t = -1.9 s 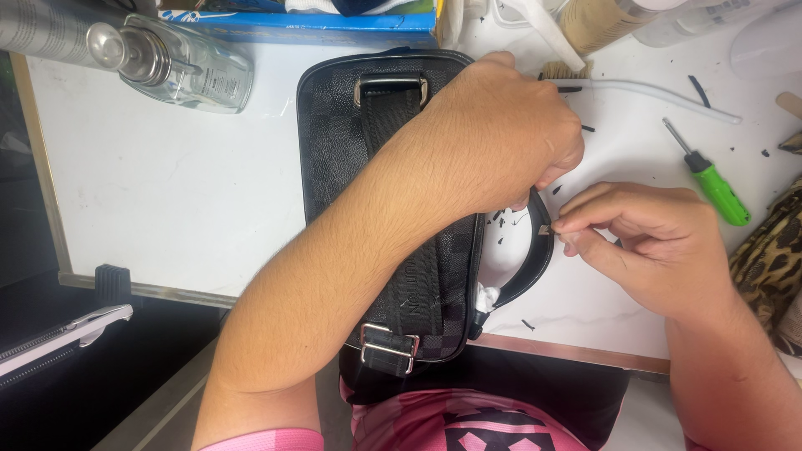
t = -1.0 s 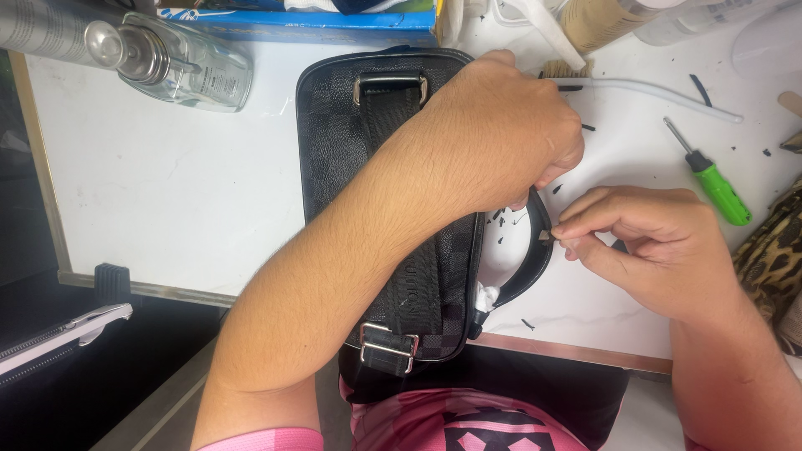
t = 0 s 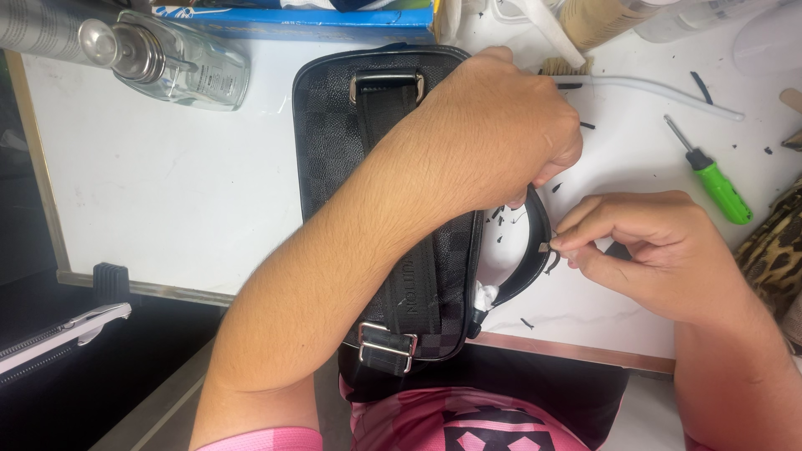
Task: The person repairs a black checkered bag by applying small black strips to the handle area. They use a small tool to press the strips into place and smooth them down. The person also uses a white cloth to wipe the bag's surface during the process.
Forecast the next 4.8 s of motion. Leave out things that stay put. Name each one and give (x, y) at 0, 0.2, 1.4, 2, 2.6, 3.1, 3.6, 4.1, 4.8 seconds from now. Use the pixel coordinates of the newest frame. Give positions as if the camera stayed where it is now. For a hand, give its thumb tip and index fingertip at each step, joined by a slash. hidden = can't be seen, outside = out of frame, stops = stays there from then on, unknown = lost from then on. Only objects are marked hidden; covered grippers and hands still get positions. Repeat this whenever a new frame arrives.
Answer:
black checkered bag: (388, 204) (387, 199) (394, 220) (390, 194) stops
small metal blade: (546, 247) (538, 271) (588, 221) (582, 191) (561, 200) (558, 198) (553, 196) (553, 198) (551, 206)
left hand: (519, 193)/(523, 181) (530, 157)/(528, 162) (491, 231)/(486, 209) (538, 189)/(570, 163) (546, 174)/(560, 179) (543, 186)/(555, 179) (540, 184)/(552, 178) (542, 183)/(543, 179) (542, 189)/(559, 181)
right hand: (574, 259)/(563, 247) (562, 276)/(550, 268) (615, 225)/(605, 210) (605, 203)/(605, 181) (585, 207)/(581, 188) (580, 201)/(579, 188) (576, 200)/(573, 188) (576, 201)/(572, 191) (573, 207)/(568, 198)

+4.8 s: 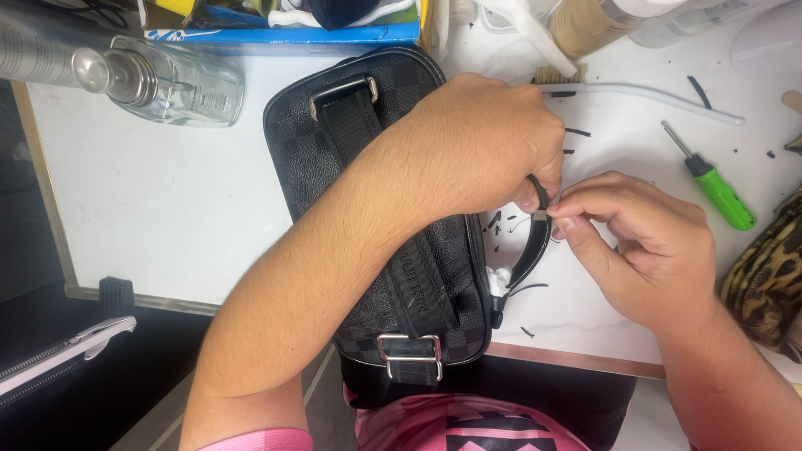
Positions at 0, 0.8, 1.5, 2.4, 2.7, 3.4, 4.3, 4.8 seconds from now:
small metal blade: (541, 215) (539, 222) (543, 211) (539, 218) (537, 220) (537, 226) (535, 229) (532, 229)
right hand: (564, 216)/(557, 208) (561, 225)/(557, 216) (570, 220)/(571, 197) (559, 225)/(563, 215) (556, 229)/(560, 216) (555, 235)/(557, 221) (558, 245)/(557, 226) (557, 243)/(554, 227)

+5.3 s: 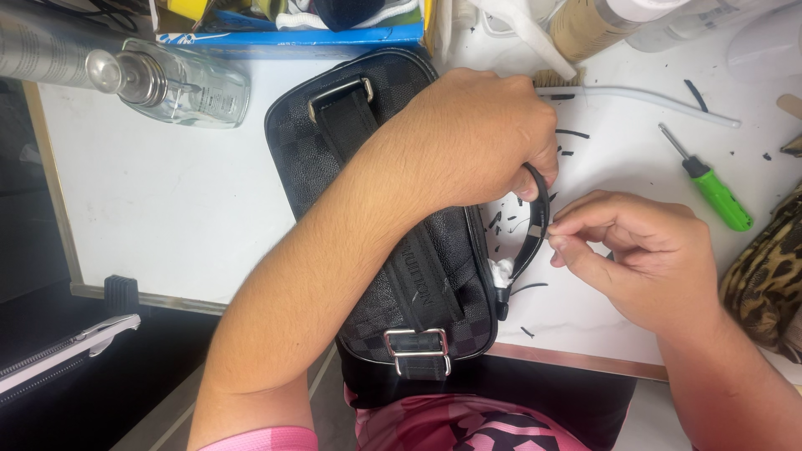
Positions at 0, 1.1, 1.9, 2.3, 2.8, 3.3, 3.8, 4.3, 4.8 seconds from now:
small metal blade: (536, 231) (586, 181) (548, 227) (529, 243) (540, 231) (525, 243) (522, 242) stops
left hand: (532, 187)/(548, 174) (504, 207)/(525, 170) (510, 231)/(532, 192) (504, 228)/(533, 189) (505, 233)/(531, 191) (506, 233)/(534, 191) (503, 231)/(532, 191) (506, 231)/(537, 187) (507, 230)/(538, 186)
right hand: (561, 247)/(560, 231) (585, 189)/(608, 182) (569, 235)/(570, 215) (544, 242)/(548, 227) (550, 237)/(560, 218) (536, 241)/(547, 233) (535, 237)/(541, 233) stops

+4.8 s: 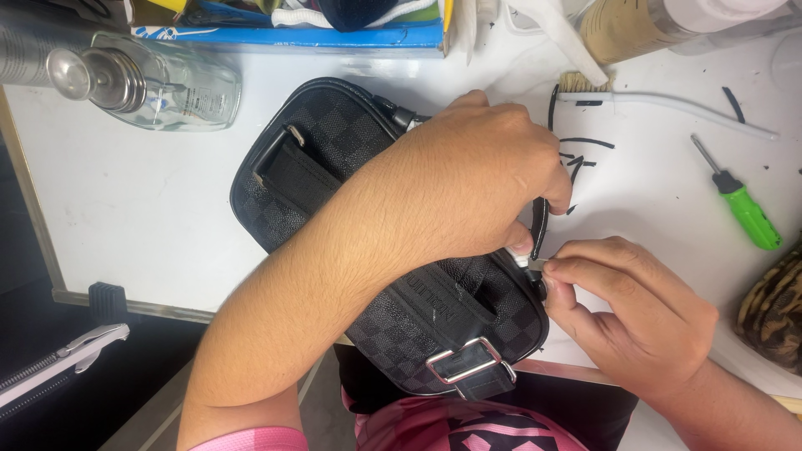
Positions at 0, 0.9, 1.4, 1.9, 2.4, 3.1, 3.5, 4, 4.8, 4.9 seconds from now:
small metal blade: (536, 264) (536, 262) (536, 261) (536, 259) (536, 256) (536, 250) (537, 248) (534, 246) (532, 243) (535, 236)
right hand: (552, 265)/(561, 260) (551, 264)/(562, 260) (551, 260)/(562, 258) (551, 259)/(561, 256) (552, 258)/(563, 255) (550, 250)/(565, 247) (551, 251)/(565, 246) (548, 249)/(562, 246) (541, 240)/(555, 234) (548, 242)/(563, 236)

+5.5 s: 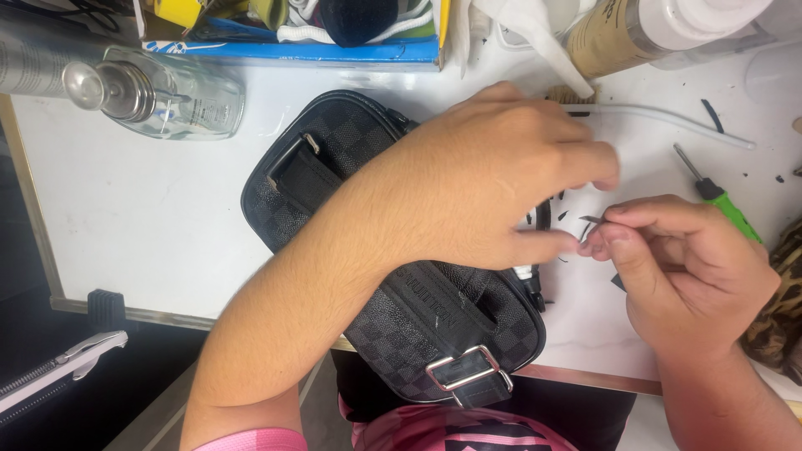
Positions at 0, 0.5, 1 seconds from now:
small metal blade: (594, 220) (594, 224) (548, 284)
left hand: (571, 254)/(596, 190) (545, 235)/(587, 210) (518, 272)/(553, 225)
right hand: (616, 226)/(626, 216) (608, 236)/(626, 221) (565, 284)/(573, 266)

